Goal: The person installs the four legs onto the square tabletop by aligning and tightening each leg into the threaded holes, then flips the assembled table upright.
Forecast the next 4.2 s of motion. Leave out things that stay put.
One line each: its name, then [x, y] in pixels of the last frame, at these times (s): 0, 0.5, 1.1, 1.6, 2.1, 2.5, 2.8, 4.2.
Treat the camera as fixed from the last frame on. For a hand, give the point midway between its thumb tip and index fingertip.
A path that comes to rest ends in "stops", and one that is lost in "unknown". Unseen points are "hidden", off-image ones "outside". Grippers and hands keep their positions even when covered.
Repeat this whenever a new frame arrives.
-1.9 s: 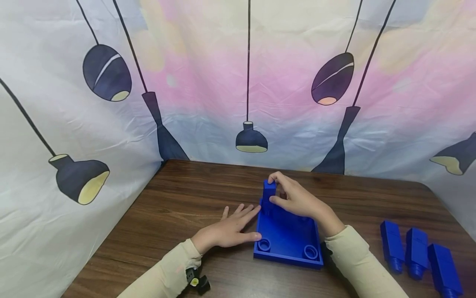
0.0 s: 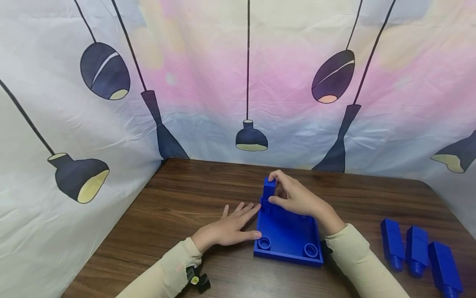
right hand: [263, 191] [262, 190] [257, 185] [257, 184] [265, 184] [291, 185] [301, 190] [359, 211]

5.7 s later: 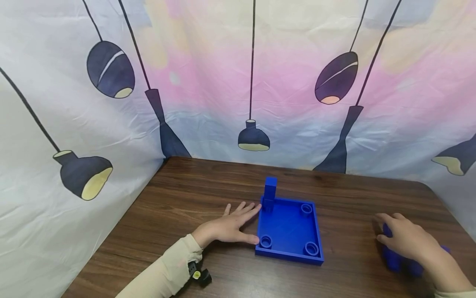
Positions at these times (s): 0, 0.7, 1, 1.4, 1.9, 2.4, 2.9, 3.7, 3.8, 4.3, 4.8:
blue plastic table leg: hidden [378, 252] [365, 248] [352, 240] [340, 229] [323, 221] [310, 213] [278, 219] [276, 221] [269, 225] [266, 229]

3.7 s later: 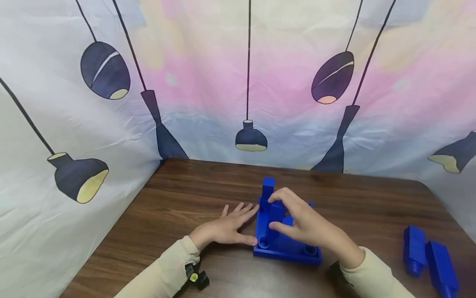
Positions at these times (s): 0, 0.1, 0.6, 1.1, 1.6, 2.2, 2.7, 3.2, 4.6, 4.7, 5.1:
blue plastic table leg: [276, 221] [274, 223] [267, 227] [264, 232] stops
right hand: [263, 215] [261, 215] [256, 221] [253, 229] [256, 227] [258, 226] [261, 228] stops

